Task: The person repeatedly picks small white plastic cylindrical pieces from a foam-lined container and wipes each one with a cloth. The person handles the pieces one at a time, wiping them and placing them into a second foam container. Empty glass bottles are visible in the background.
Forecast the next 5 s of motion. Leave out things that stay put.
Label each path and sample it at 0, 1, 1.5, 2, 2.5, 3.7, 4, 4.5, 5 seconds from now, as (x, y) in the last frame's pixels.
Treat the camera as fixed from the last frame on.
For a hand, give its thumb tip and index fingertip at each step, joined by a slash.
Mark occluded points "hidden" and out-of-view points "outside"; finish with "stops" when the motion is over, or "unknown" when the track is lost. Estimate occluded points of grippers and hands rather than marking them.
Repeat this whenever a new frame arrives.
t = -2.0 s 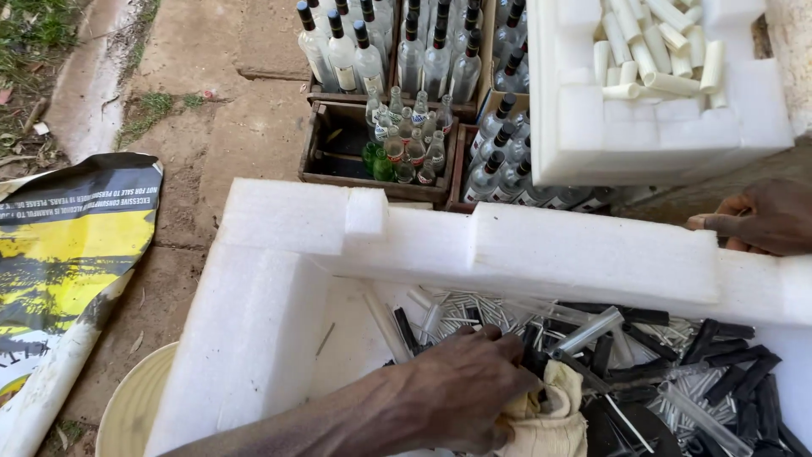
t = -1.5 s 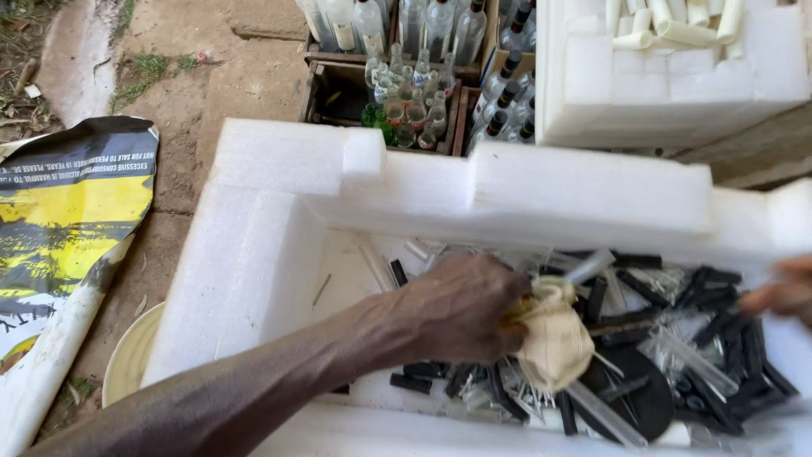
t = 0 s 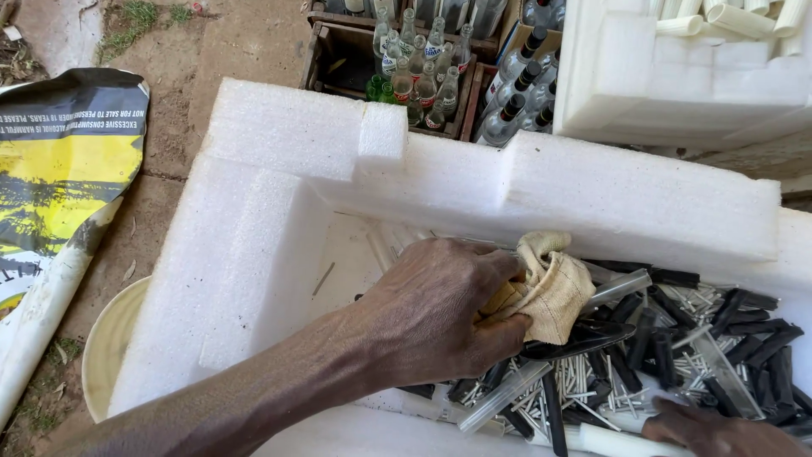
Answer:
cream wiping cloth: (548, 289) (542, 292) (541, 290) (541, 293) (542, 323) (483, 331) (492, 317) (551, 338) (597, 312)
short white plastic tube: hidden hidden hidden hidden (704, 311) (508, 229) (501, 239) (528, 281) (563, 337)
long white plastic tube: (628, 443) (645, 314) (636, 295) (631, 303) (779, 327) outside stops
black plastic disc: (577, 343) (575, 351) (587, 353) (584, 362) hidden outside stops
metal hacksaw blade: hidden (360, 284) (359, 285) (359, 288) (356, 294) hidden hidden (361, 308) (361, 308)
left hand: (519, 324)/(487, 313) (514, 324)/(483, 309) (513, 318)/(485, 306) (516, 324)/(482, 307) (563, 360)/(512, 344) (543, 269)/(492, 246) (512, 279)/(509, 235) (533, 324)/(554, 267) (584, 404)/(576, 280)
right hand: outside/(642, 424) (650, 349)/(651, 329) (631, 307)/(640, 274) (613, 307)/(620, 273) (722, 331)/(702, 307) (555, 331)/(565, 261) (531, 328)/(520, 291) (578, 312)/(544, 227) (613, 257)/(610, 266)

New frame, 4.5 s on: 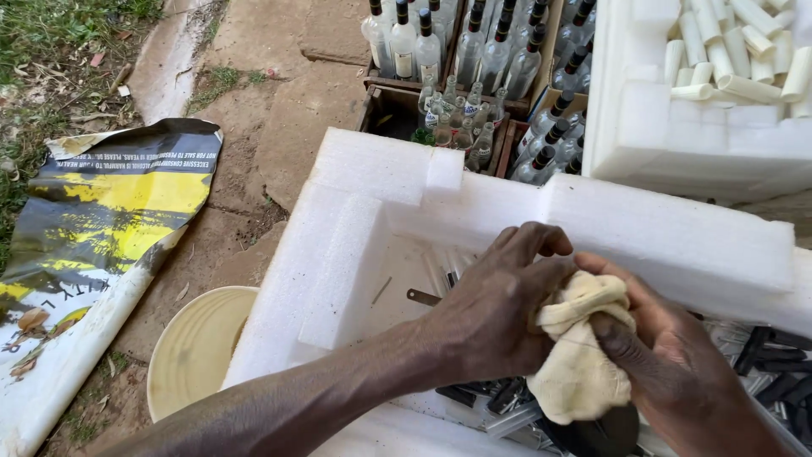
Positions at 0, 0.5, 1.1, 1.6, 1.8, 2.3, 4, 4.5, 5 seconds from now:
cream wiping cloth: (581, 349) (625, 335) (591, 371) (596, 359) (585, 343) (578, 358) (583, 385) (558, 375) (673, 331)
short white plastic tube: (559, 288) (589, 329) (542, 262) (561, 308) (550, 301) hidden hidden hidden (596, 342)
left hand: (564, 328)/(582, 280) (607, 376)/(600, 287) (547, 295)/(554, 233) (570, 347)/(577, 278) (561, 336)/(565, 273) (566, 349)/(565, 287) (581, 370)/(577, 322) (578, 360)/(568, 310) (601, 396)/(604, 305)
right hand: (604, 322)/(573, 255) (637, 284)/(635, 294) (599, 378)/(582, 343) (644, 308)/(601, 279) (639, 317)/(600, 272) (588, 343)/(570, 276) (589, 317)/(575, 340) (573, 343)/(535, 314) (623, 300)/(587, 292)

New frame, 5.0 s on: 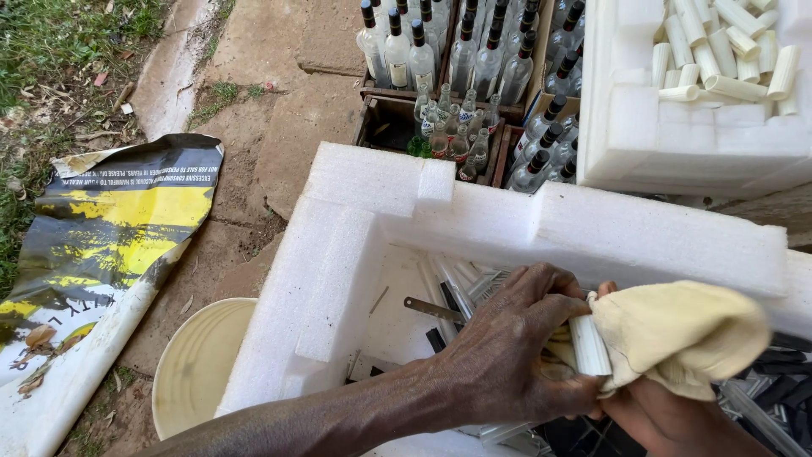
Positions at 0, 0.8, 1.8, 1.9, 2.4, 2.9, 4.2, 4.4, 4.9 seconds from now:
cream wiping cloth: (672, 333) (656, 344) (592, 346) (592, 343) (620, 341) (601, 357) (581, 327) (580, 335) (568, 326)
short white plastic tube: (590, 345) (584, 339) hidden hidden (589, 354) hidden (616, 303) (735, 183) hidden
left hand: (596, 399)/(597, 309) (589, 392)/(594, 302) (584, 376)/(581, 300) (589, 384)/(571, 313) (596, 397)/(606, 320) (602, 391)/(596, 320) (615, 347)/(583, 244) (586, 337)/(582, 268) (550, 350)/(556, 313)
right hand: (621, 302)/(586, 295) (633, 320)/(612, 284) (585, 326)/(564, 313) (571, 345)/(549, 310) (589, 334)/(581, 322) (585, 329)/(557, 325) (632, 315)/(595, 284) (736, 195)/(713, 184) unknown

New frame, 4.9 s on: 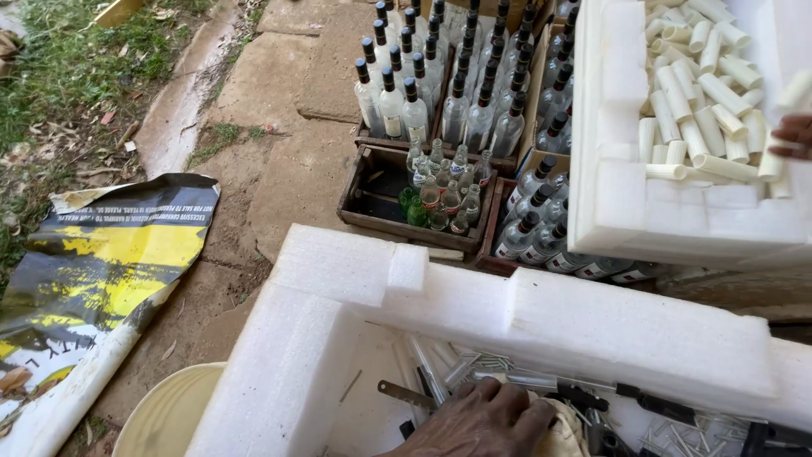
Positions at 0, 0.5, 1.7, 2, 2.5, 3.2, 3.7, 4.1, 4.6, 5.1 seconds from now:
cream wiping cloth: (561, 432) outside (550, 386) (554, 426) outside outside (603, 447) outside outside outside
long white plastic tube: hidden hidden outside outside (572, 419) (505, 408) (524, 431) (536, 455) outside outside
metal hacksaw blade: (405, 395) (405, 395) (383, 411) (385, 422) hidden hidden hidden (405, 427) stops
left hand: outside/(548, 412) outside/(570, 412) (545, 437)/(549, 418) outside outside/(604, 445) outside/(535, 344) outside/(540, 334) outside/(561, 377) outside/(540, 352) outside/(586, 396)

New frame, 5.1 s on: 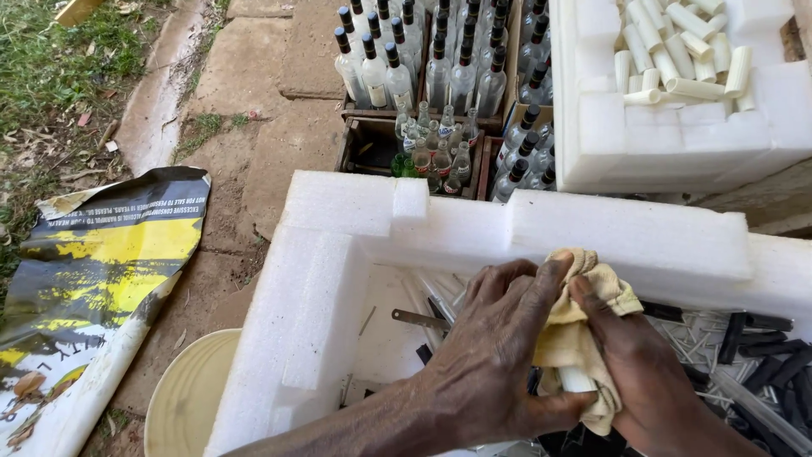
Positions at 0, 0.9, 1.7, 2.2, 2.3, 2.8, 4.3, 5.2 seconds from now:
cream wiping cloth: (586, 330) (573, 339) (575, 342) (591, 330) (591, 340) (573, 328) (570, 339) (574, 347)
long white plastic tube: (575, 377) hidden (532, 306) (581, 368) (576, 358) hidden hidden hidden
left hand: (586, 403)/(560, 256) (570, 387)/(540, 236) (567, 385)/(537, 236) (590, 402)/(555, 253) (581, 393)/(550, 245) (581, 413)/(563, 260) (559, 417)/(572, 271) (561, 403)/(557, 258)
right hand: (572, 286)/(539, 273) (558, 311)/(518, 303) (555, 317)/(515, 299) (570, 284)/(541, 276) (569, 289)/(533, 289) (545, 314)/(529, 293) (538, 337)/(521, 305) (534, 342)/(513, 305)

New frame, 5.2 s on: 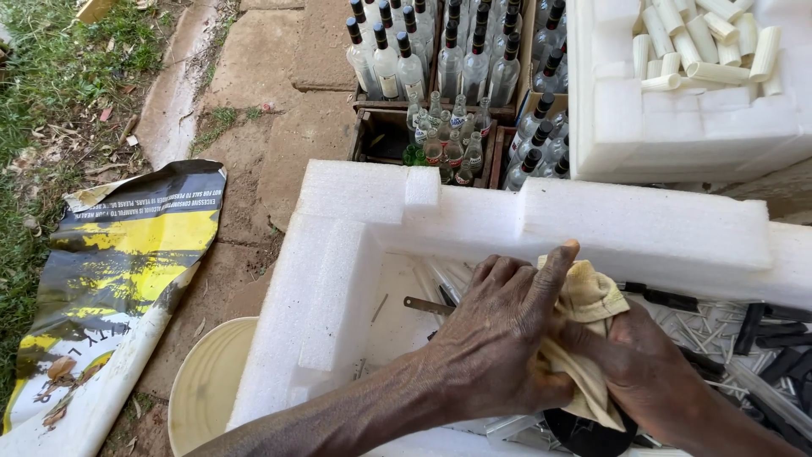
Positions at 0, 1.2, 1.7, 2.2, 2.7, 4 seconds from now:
cream wiping cloth: (584, 330) (606, 326) (597, 320) (603, 330) (602, 324) (589, 338)
long white plastic tube: hidden (574, 334) (567, 319) (560, 304) hidden hidden
left hand: (570, 383)/(568, 240) (586, 386)/(564, 233) (579, 392)/(578, 245) (572, 355)/(529, 214) (573, 399)/(588, 256) (576, 369)/(571, 227)
right hand: (544, 324)/(523, 289) (552, 375)/(543, 288) (565, 294)/(553, 275) (534, 325)/(512, 233) (556, 318)/(538, 277) (565, 334)/(530, 279)

